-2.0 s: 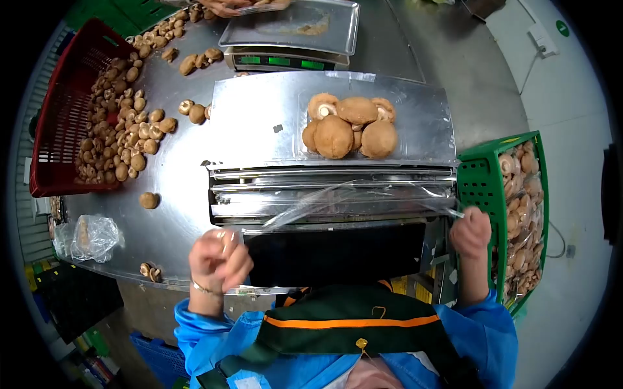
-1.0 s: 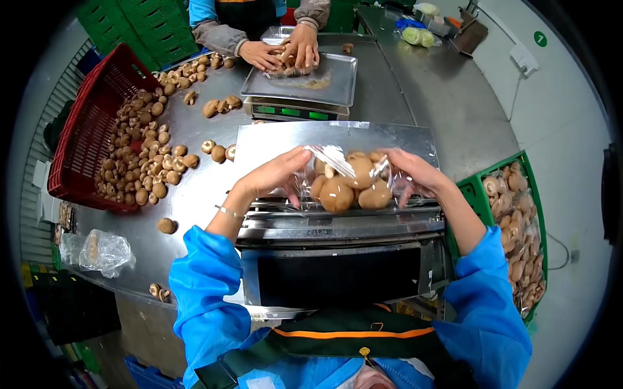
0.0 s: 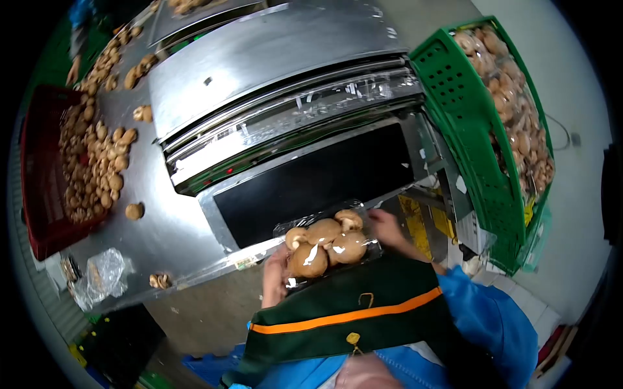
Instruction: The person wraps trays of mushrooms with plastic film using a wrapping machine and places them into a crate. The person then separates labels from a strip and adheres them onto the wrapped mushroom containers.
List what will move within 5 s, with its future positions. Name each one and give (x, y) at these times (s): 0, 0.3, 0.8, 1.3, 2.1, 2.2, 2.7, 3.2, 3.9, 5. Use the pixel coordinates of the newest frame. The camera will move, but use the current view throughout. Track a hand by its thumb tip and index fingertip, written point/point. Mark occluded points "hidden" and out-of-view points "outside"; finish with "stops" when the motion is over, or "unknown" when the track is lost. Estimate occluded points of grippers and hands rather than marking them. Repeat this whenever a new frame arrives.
clear tray of brown mushrooms: (326, 245) (374, 247) (528, 174) hidden hidden hidden hidden hidden hidden hidden
clear tray of brown mushrooms: (190, 6) (190, 6) (190, 6) (190, 6) (237, 8) (257, 37) (260, 52) (268, 49) (268, 49) (313, 175)
clear plastic wrapping film: (326, 243) (370, 238) (524, 175) hidden hidden hidden hidden hidden hidden hidden
clear plastic wrapping film: (302, 115) (302, 115) (302, 115) (302, 115) (302, 115) (302, 115) (302, 115) (295, 118) (262, 43) (311, 170)
left hand: (288, 253)/(290, 252) (370, 239)/(379, 226) (441, 150)/(446, 136) (141, 28)/(137, 31) (184, 29)/(190, 28) (200, 59)/(209, 55) (217, 86)/(215, 72) (218, 146)/(202, 157) (154, 8)/(175, 2) (231, 184)/(242, 190)
right hand: (367, 220)/(364, 216) (436, 252)/(389, 218) (542, 174)/(531, 168) (536, 157)/(551, 152) (280, 7)/outside (291, 36)/(291, 12) (258, 37)/(254, 11) (366, 86)/(388, 89) outside (376, 135)/(366, 136)

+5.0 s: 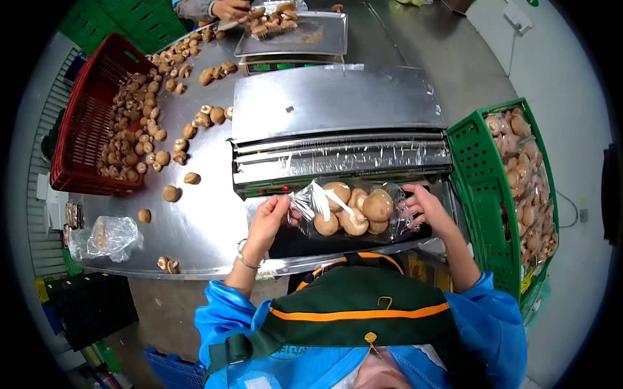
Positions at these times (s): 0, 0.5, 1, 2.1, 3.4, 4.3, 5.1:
clear tray of brown mushrooms: (352, 211) (344, 274) (458, 253) (529, 274) stops
clear plastic wrapping film: (349, 209) (344, 273) (451, 251) (528, 275) hidden hidden hidden
strip of green and white labels: hidden hidden hidden hidden (455, 284) (535, 233) (533, 254)
green and white product label: hidden hidden hidden hidden (512, 258) (508, 137) (508, 137)
green and white product label: hidden hidden hidden hidden hidden (542, 225) (520, 176)
left hand: (287, 197)/(293, 206) (306, 262)/(312, 265) (459, 241)/(460, 232) (454, 280)/(455, 279) (450, 296)/(448, 287) (526, 239)/(519, 237) (525, 256)/(521, 253)
right hand: (410, 189)/(401, 190) (380, 264)/(377, 257) (520, 260)/(504, 236) (544, 259)/(544, 259) (532, 252)/(532, 246) (557, 213)/(556, 208) (550, 247)/(552, 239)

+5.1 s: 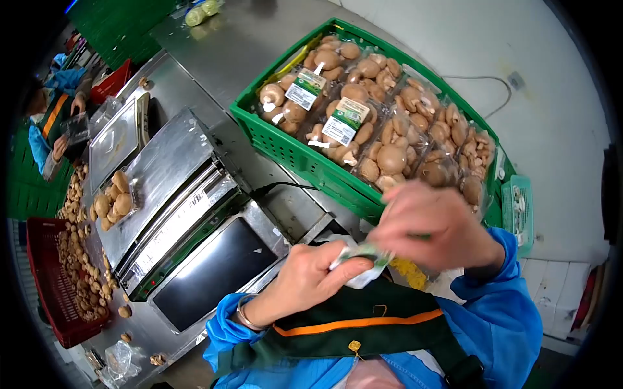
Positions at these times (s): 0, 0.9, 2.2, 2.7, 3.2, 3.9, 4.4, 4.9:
strip of green and white labels: (358, 263) (370, 288) (415, 273) (414, 243) (423, 234) (411, 252) (472, 253) (457, 251)
green and white product label: (375, 251) (400, 154) stops
green and white product label: hidden hidden (421, 267) (468, 209) stops
green and white product label: hidden hidden hidden hidden (422, 231) (453, 220) (551, 186) (507, 156)
left hand: (357, 262)/(353, 257) (382, 267)/(374, 269) (411, 281)/(405, 271) (405, 276)/(427, 238) (421, 231)/(422, 222) (393, 205)/(389, 190) (461, 258)/(436, 252) (450, 264)/(447, 260)
right hand: (394, 235)/(389, 222) (490, 189)/(489, 179) (451, 266)/(453, 256) (477, 221)/(489, 194) (439, 227)/(437, 204) (487, 209)/(482, 185) (552, 192)/(536, 177) (525, 151)/(515, 145)

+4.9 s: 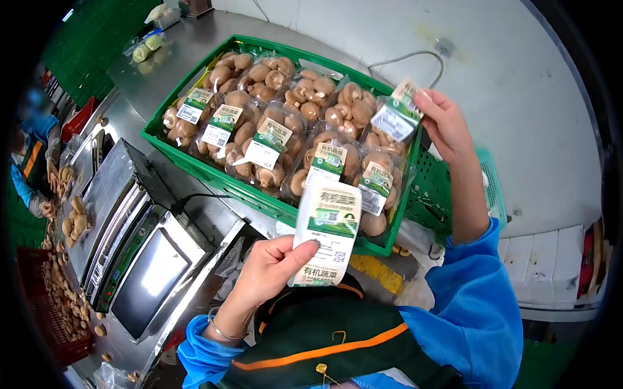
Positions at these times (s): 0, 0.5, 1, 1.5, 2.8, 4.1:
strip of green and white labels: (326, 233) (315, 237) (272, 264) (209, 215) (194, 184) (188, 187)
green and white product label: hidden hidden (271, 247) (354, 94) (332, 88) (332, 88)
green and white product label: hidden hidden hidden hidden (304, 85) (210, 63)
left hand: (312, 250)/(319, 246) (310, 249)/(305, 206) (276, 257)/(276, 250) (205, 233)/(211, 202) (202, 209)/(195, 167) (206, 211)/(213, 211)
right hand: (418, 95)/(407, 94) (407, 130)/(416, 102) (292, 233)/(283, 219) (366, 93)/(368, 80) (310, 84)/(312, 60) (180, 116)/(182, 109)

